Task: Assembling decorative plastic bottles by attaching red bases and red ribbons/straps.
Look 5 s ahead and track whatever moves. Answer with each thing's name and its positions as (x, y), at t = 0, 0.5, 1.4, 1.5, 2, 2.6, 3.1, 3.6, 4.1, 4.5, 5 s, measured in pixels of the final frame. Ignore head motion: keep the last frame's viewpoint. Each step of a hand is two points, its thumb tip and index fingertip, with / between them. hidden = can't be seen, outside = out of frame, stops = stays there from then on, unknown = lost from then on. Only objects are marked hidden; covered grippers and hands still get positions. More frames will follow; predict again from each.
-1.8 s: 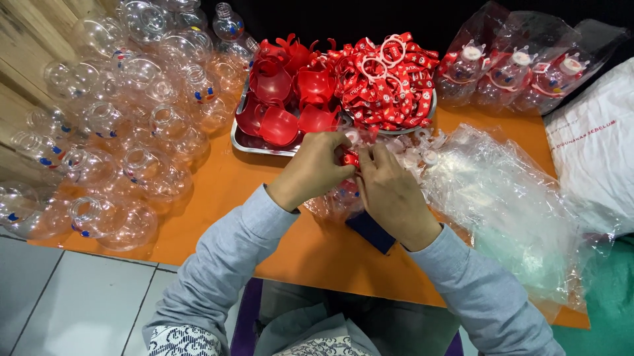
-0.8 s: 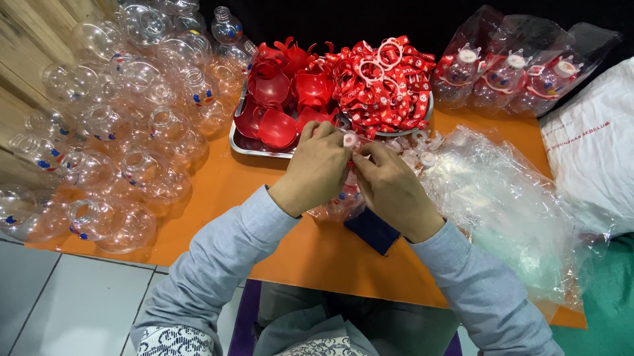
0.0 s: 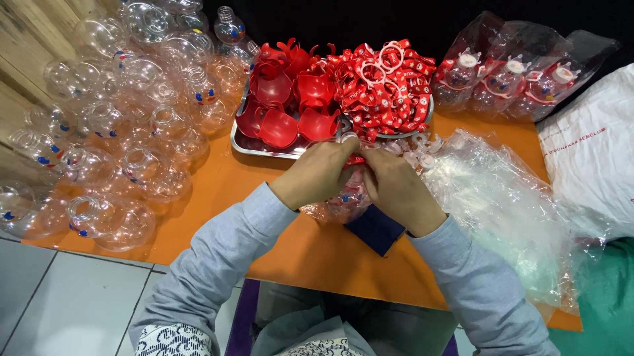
red printed ribbon strap: (355, 161) (366, 160) (363, 165) (361, 165) (358, 158) (357, 157) (352, 159) (353, 156) (345, 160) (336, 168) (329, 177)
left hand: (352, 170)/(356, 154) (351, 167)/(363, 148) (345, 169)/(352, 161) (343, 173)/(347, 166) (339, 167)/(343, 160) (334, 161)/(342, 151) (332, 165)/(338, 160) (327, 163)/(333, 160) (329, 148)/(330, 138) (328, 149)/(323, 156) (336, 147)/(327, 155)
right hand: (360, 167)/(356, 158) (370, 166)/(368, 163) (373, 171)/(373, 169) (372, 172)/(370, 168) (363, 156)/(352, 146) (364, 159)/(355, 154) (359, 165)/(350, 155) (358, 157)/(356, 153) (356, 169)/(357, 168) (344, 172)/(354, 174) (336, 188)/(330, 188)

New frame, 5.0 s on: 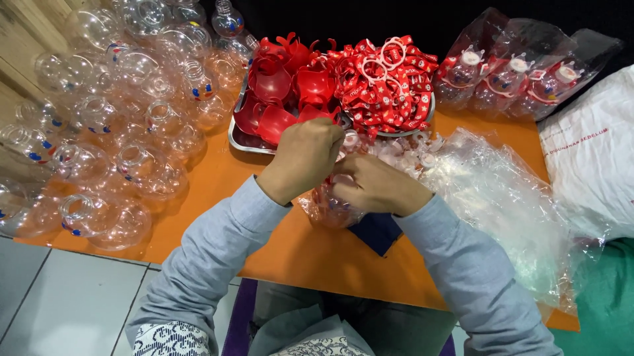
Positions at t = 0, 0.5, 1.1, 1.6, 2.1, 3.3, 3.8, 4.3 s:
clear plastic bottle with white cap: (335, 201) (335, 201) (335, 201) (335, 201) (335, 201) (342, 189) (347, 188) (347, 188)
red printed ribbon strap: (332, 179) (336, 177) (341, 175) (356, 176) (356, 176) (360, 175) (366, 174) (366, 174)
clear plastic bag: (330, 191) (328, 193) (333, 189) (333, 185) (343, 183) (339, 182) (347, 179) (351, 181)
left hand: (337, 145)/(328, 154) (344, 146)/(334, 154) (339, 143)/(331, 152) (334, 143)/(330, 149) (317, 200)/(341, 154) (338, 216)/(301, 141) (318, 190)/(339, 164) (332, 184)/(341, 170)
right hand: (337, 188)/(331, 188) (327, 195)/(336, 195) (320, 196)/(349, 162) (333, 178)/(350, 150) (384, 209)/(398, 168) (349, 187)/(344, 154) (379, 196)/(382, 178) (380, 189)/(379, 182)

